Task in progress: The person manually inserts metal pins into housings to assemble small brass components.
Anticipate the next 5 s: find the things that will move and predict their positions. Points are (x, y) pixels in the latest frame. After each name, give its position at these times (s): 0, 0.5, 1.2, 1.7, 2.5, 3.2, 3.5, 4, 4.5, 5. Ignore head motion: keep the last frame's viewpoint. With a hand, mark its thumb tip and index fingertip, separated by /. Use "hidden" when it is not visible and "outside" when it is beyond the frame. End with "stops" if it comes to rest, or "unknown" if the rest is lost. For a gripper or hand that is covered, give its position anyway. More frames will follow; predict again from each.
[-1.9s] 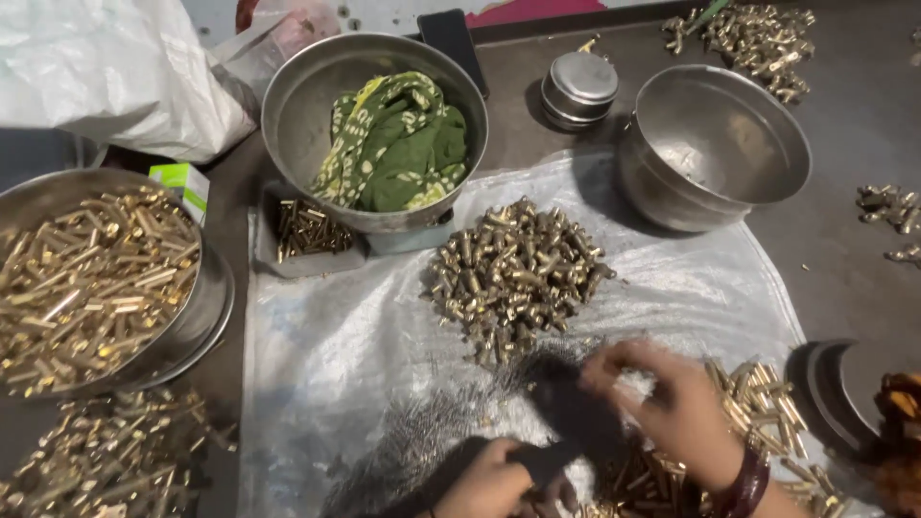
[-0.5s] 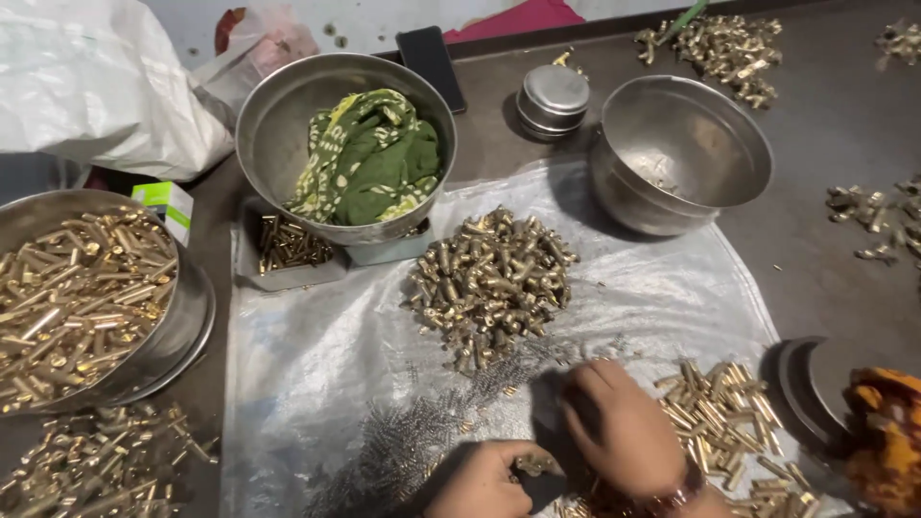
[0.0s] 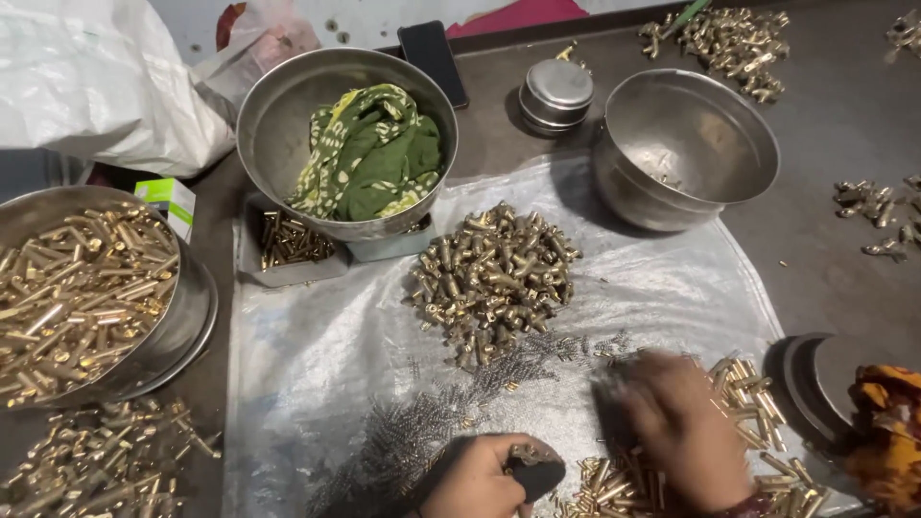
brass housing: (530, 455) (531, 458) (532, 460) (534, 459) (532, 459) (537, 467) (528, 468) (508, 459) stops
left hand: (524, 493)/(560, 463) (526, 489)/(549, 465) (520, 498)/(556, 467) (522, 498)/(560, 467) (527, 494)/(556, 468) (553, 487)/(557, 474) (539, 493)/(552, 481) (522, 420)/(535, 452) (506, 409)/(526, 441) (513, 419)/(534, 430)
right hand: (624, 406)/(626, 384) (680, 383)/(661, 360) (673, 382)/(667, 357) (681, 399)/(674, 368) (574, 440)/(570, 433) (564, 447)/(567, 443) (556, 470)/(554, 447) (565, 500)/(565, 473) (562, 480)/(562, 447) (535, 448)/(539, 433)

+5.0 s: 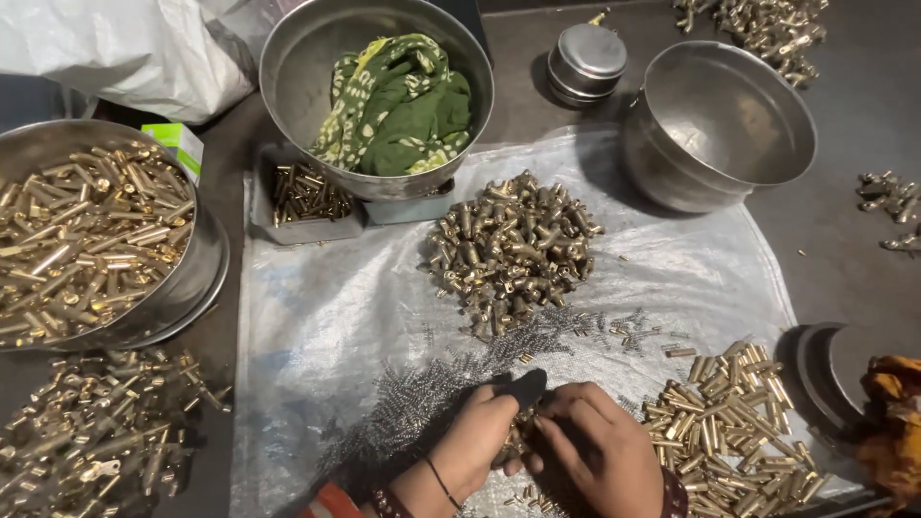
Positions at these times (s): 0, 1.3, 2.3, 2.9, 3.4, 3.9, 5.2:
brass housing: (518, 429) (503, 420) (504, 432) (509, 439) (512, 456) hidden (525, 450)
left hand: (521, 396)/(541, 408) (502, 371)/(528, 414) (510, 392)/(532, 434) (505, 393)/(527, 423) (513, 412)/(536, 417) (528, 420)/(532, 432) (521, 471)/(555, 445)
right hand: (547, 424)/(551, 411) (561, 415)/(556, 392) (587, 394)/(582, 379) (544, 437)/(540, 423) (542, 435)/(549, 425) (592, 283)/(598, 268) (552, 451)/(551, 436)

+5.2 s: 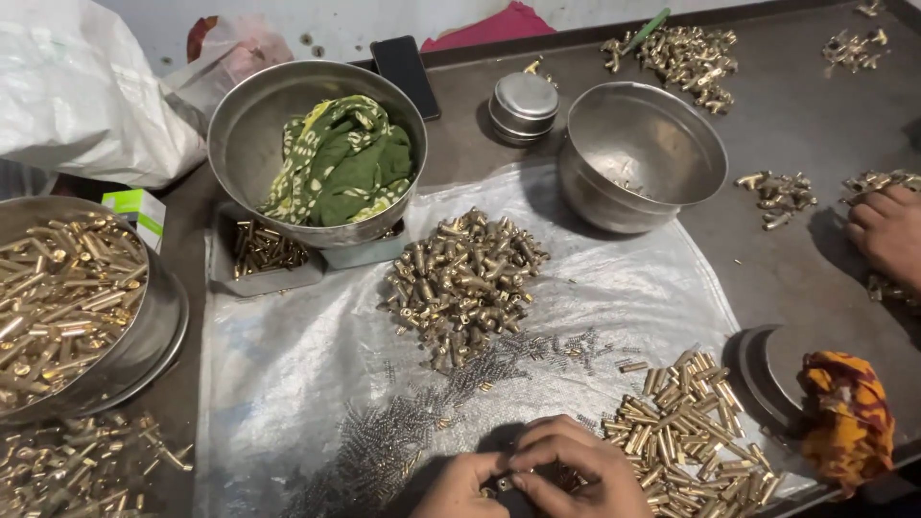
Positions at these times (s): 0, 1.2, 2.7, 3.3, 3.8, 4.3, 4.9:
brass housing: (499, 485) (501, 446) (480, 491) (481, 465) (481, 459) (481, 462) (477, 491)
left hand: (500, 507)/(532, 476) (511, 471)/(529, 453) (509, 453)/(517, 477) (490, 418)/(506, 454) (479, 402)/(502, 448) (478, 421)/(499, 435) (475, 448)/(491, 453)

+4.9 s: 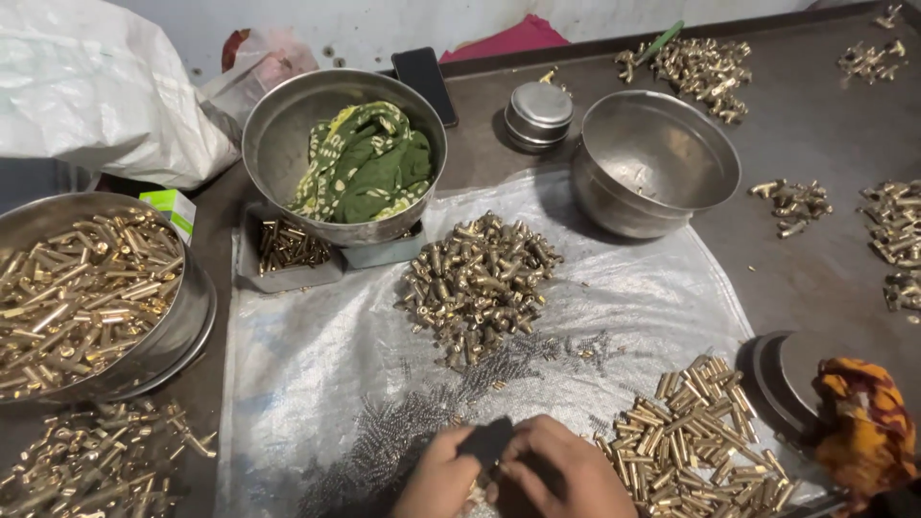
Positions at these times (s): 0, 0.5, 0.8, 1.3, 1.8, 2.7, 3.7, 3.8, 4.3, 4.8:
brass housing: hidden hidden hidden (376, 312) (524, 455) (530, 454) (504, 472) (501, 470) (502, 463) (515, 465)
left hand: (485, 445)/(500, 450) (127, 446)/(79, 425) (390, 324)/(379, 303) (396, 355)/(407, 318) (532, 480)/(550, 453) (526, 492)/(546, 469) (508, 441)/(522, 474) (501, 437)/(520, 476) (497, 432)/(516, 455) (505, 450)/(524, 453)
right hand: (513, 462)/(518, 447) (607, 449)/(609, 442) (553, 486)/(558, 475) (658, 375)/(661, 349) (547, 459)/(551, 445) (564, 433)/(558, 418) (593, 444)/(591, 422) (582, 452)/(580, 427) (528, 477)/(531, 458) (535, 476)/(536, 459)

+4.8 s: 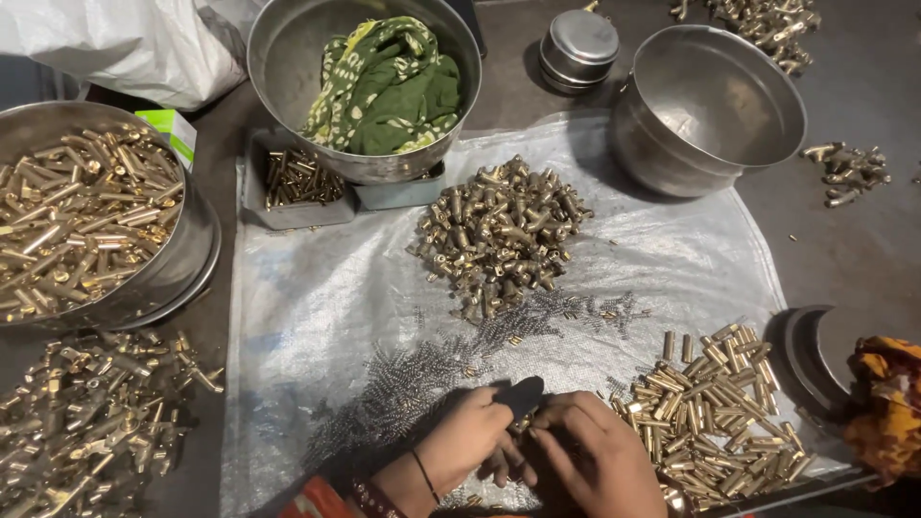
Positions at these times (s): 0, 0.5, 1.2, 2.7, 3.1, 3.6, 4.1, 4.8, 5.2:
brass housing: hidden hidden (429, 257) (520, 415) (525, 417) (524, 421) (529, 420) stops
brass cylindrical pin: hidden hidden hidden hidden (541, 423) hidden hidden (546, 404) hidden
left hand: (511, 409)/(530, 413) (505, 401)/(526, 406) (429, 287)/(437, 257) (531, 449)/(540, 408) (531, 442)/(536, 420) (540, 451)/(554, 430) (529, 453)/(556, 433) (528, 445)/(548, 433) (547, 445)/(549, 438)
right hand: (542, 437)/(545, 421) (535, 432)/(539, 416) (567, 429)/(574, 420) (648, 365)/(653, 355) (552, 421)/(552, 403) (640, 358)/(653, 341) (669, 348)/(680, 335) (564, 406)/(551, 389) (557, 419)/(546, 396)

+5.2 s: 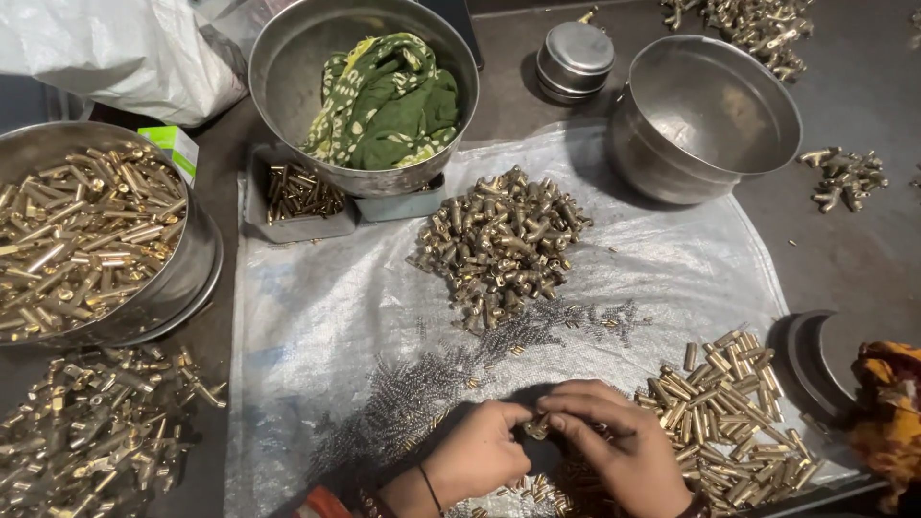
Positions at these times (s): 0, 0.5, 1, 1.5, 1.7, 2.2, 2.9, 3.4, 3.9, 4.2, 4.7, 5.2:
brass housing: (535, 426) (521, 445) (507, 428) (509, 424) (516, 423) (529, 441) (506, 409) (511, 416) (508, 411) (508, 412) (500, 439) hidden
left hand: (549, 454)/(551, 446) (537, 420)/(544, 449) (512, 383)/(527, 436) (510, 384)/(524, 407) (514, 399)/(529, 414) (522, 430)/(540, 423) (503, 383)/(525, 404) (512, 386)/(529, 417) (501, 379)/(519, 402) (506, 376)/(521, 399) (488, 406)/(502, 410) (295, 332)/(270, 289)
right hand: (557, 427)/(546, 405) (649, 394)/(652, 369) (599, 407)/(606, 386) (532, 430)/(534, 413) (539, 435)/(545, 416) (571, 404)/(574, 381) (613, 431)/(606, 401) (570, 419)/(571, 394) (531, 412)/(533, 395) (529, 414)/(532, 396) (533, 432)/(541, 411) (647, 438)/(655, 420)

